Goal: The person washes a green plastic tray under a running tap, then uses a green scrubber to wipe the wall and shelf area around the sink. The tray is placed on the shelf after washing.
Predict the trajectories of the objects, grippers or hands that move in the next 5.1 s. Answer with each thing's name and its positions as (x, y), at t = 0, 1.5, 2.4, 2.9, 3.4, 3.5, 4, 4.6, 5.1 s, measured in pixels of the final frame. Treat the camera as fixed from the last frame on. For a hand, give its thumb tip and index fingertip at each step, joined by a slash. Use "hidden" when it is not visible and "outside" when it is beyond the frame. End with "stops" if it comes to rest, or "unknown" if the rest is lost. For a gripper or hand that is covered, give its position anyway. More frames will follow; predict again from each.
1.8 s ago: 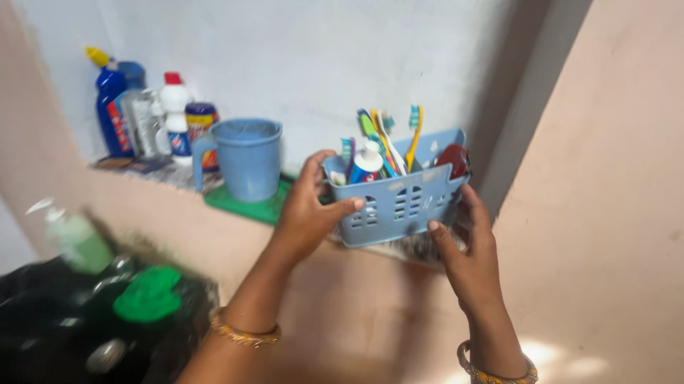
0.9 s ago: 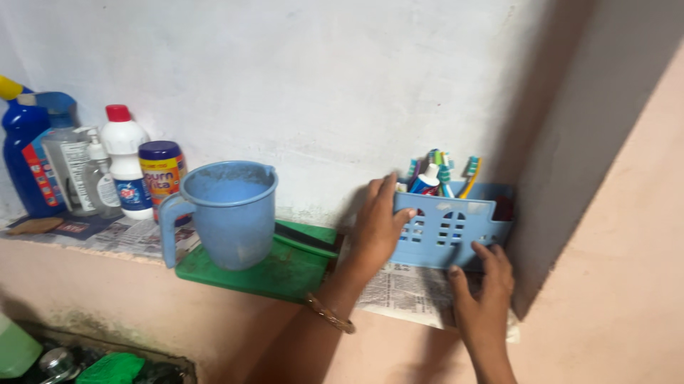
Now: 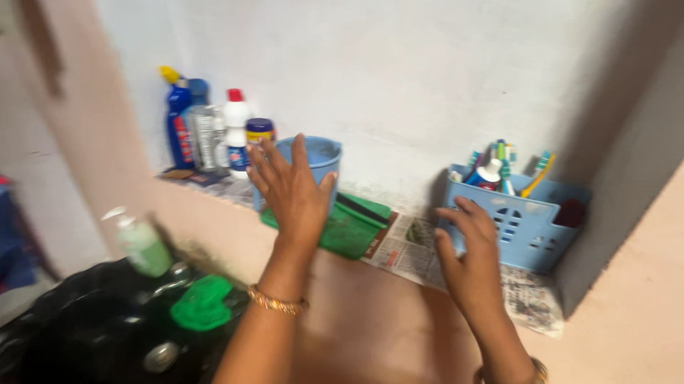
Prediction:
blue plastic mug: (315, 169) (292, 153) (279, 155) (297, 159) (331, 189) stops
green plastic tray: (337, 227) (337, 227) (317, 213) (364, 229) (353, 317) (331, 325) (138, 369) (128, 346) (159, 335)
long green and black tool: (361, 211) (367, 194) (357, 198) (357, 198) (357, 198) (357, 198) hidden hidden hidden
chrome tap knob: (180, 271) (180, 271) (180, 271) (180, 271) (180, 271) (180, 271) (180, 271) (180, 271) (206, 259)
left hand: (334, 177)/(296, 137) (282, 168)/(258, 145) (272, 165)/(245, 147) (291, 172)/(265, 152) (305, 203)/(291, 150) (292, 207)/(271, 154) (104, 347)/(140, 351) (100, 347)/(107, 339) (140, 317)/(155, 322)
right hand: (440, 236)/(443, 216) (415, 208)/(411, 207) (329, 248)/(335, 214) (425, 257)/(408, 227) (420, 337)/(391, 305) (397, 342)/(368, 311) outside/(152, 383) (185, 288)/(197, 269) (199, 267)/(206, 252)

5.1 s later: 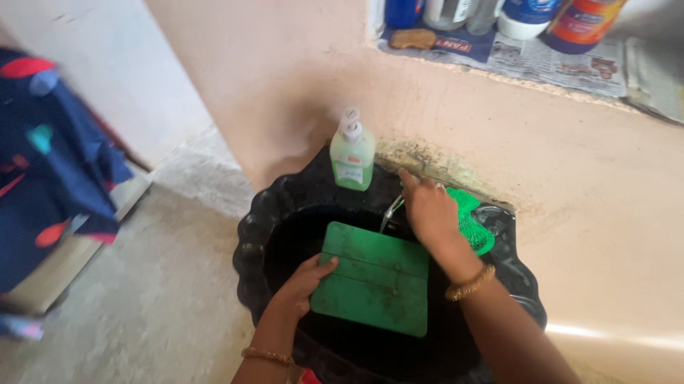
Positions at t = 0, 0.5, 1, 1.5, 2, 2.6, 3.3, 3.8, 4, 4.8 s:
green plastic tray: (372, 278) (376, 283) (374, 280) (375, 279) (368, 275) (363, 267) (358, 267) stops
green mesh scrubber: (470, 221) (470, 221) (377, 230) (373, 244) (364, 245) (350, 270) (411, 293) (426, 305) (408, 294) (388, 314)
left hand: (337, 258)/(343, 256) (360, 262)/(369, 260) (367, 251)/(377, 249) (354, 233)/(363, 243) (351, 232)/(363, 241) (344, 228)/(358, 237) stops
right hand: (404, 194)/(406, 173) (388, 236)/(382, 230) (390, 256)/(399, 232) (376, 256)/(379, 256) (374, 264)/(369, 237) (362, 294)/(367, 272) (399, 290)/(398, 287) (416, 282)/(415, 281) (398, 277)/(399, 276) (375, 298)/(374, 293)

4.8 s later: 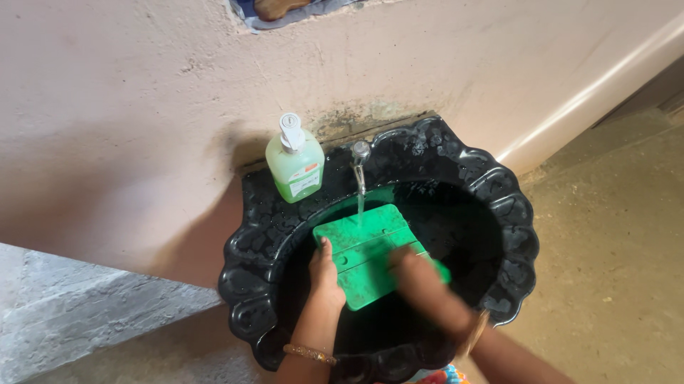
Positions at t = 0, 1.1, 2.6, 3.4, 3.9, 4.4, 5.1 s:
green plastic tray: (370, 256) (373, 257) (365, 254) (365, 268) (368, 267) (360, 274) (358, 277)
green mesh scrubber: (433, 271) (417, 248) (412, 256) (390, 279) (373, 297) (421, 278) (407, 296)
left hand: (323, 235)/(334, 234) (328, 234)/(337, 234) (308, 234)/(315, 234) (310, 258)/(322, 253) (297, 275)/(317, 271) (300, 272)/(321, 271) (334, 273)/(340, 271)
right hand: (397, 269)/(392, 265) (384, 220)/(383, 215) (401, 213)/(395, 213) (330, 287)/(330, 253) (337, 315)/(344, 273) (377, 292)/(374, 272) (379, 293)/(386, 291)

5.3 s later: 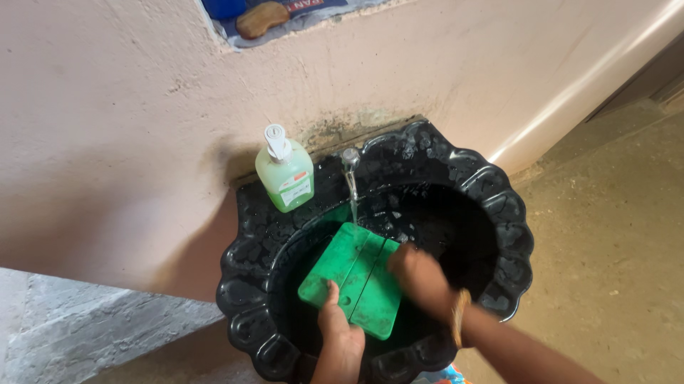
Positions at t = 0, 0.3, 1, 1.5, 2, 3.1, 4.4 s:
green plastic tray: (356, 279) (357, 277) (360, 274) (361, 271) (369, 269) (360, 269) (361, 269)
green mesh scrubber: (402, 302) (396, 310) (400, 225) (403, 160) hidden (419, 280) (416, 273)
left hand: (329, 280)/(340, 283) (326, 278)/(339, 278) (327, 274)/(342, 277) (327, 264)/(340, 264) (338, 258)/(345, 257) (334, 260)/(337, 261) (334, 262)/(335, 263)
right hand: (395, 265)/(393, 267) (388, 290)/(382, 285) (386, 232)/(388, 232) (341, 172)/(352, 156) (372, 300)/(371, 287) (404, 256)/(400, 257) (402, 249)/(398, 251)

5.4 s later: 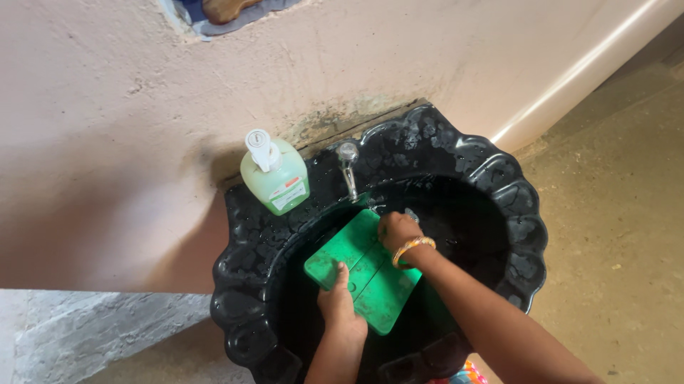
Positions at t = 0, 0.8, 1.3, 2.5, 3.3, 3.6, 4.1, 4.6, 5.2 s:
left hand: (341, 263)/(341, 264) (344, 264)/(345, 264) (339, 264)/(341, 267) (336, 266)/(339, 266) (338, 257)/(337, 255) (337, 255)/(336, 252) (338, 255)/(334, 253) (338, 255)/(335, 252) (321, 256)/(345, 251)
right hand: (386, 235)/(385, 227) (383, 229)/(383, 216) (386, 227)/(384, 225) (381, 236)/(384, 232) (366, 250)/(372, 242) (355, 297)/(352, 281) (373, 294)/(374, 282) (368, 298)/(367, 286) (378, 227)/(375, 217)

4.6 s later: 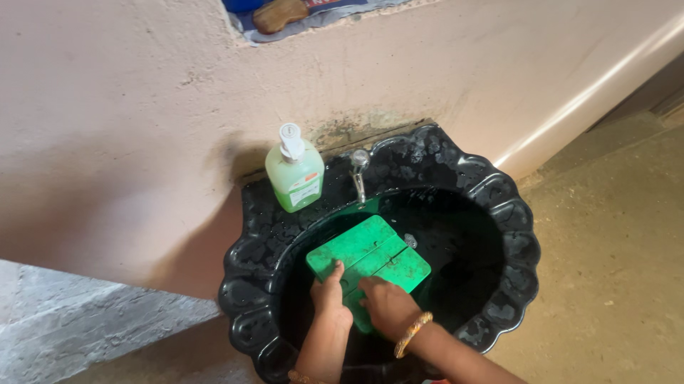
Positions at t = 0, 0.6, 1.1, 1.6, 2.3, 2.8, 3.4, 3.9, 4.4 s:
green plastic tray: (368, 269) (376, 275) (375, 276) (380, 277) (379, 266) (377, 267) (370, 278) (385, 268) (390, 268)
green mesh scrubber: hidden hidden hidden hidden (368, 314) (370, 315) (387, 334) (401, 247) (415, 164)
left hand: (339, 259)/(335, 256) (323, 259)/(345, 257) (331, 257)/(343, 257) (321, 260)/(346, 259) (318, 253)/(342, 253) (317, 254)/(337, 254) (307, 264)/(324, 261) (328, 257)/(334, 253) (342, 233)/(343, 235)
right hand: (365, 302)/(365, 290) (378, 235)/(376, 226) (390, 224)/(393, 221) (355, 232)/(357, 223) (375, 309)/(362, 298) (380, 317)/(371, 303) (383, 317)/(380, 297) (399, 239)/(413, 225) (361, 175)/(350, 161)

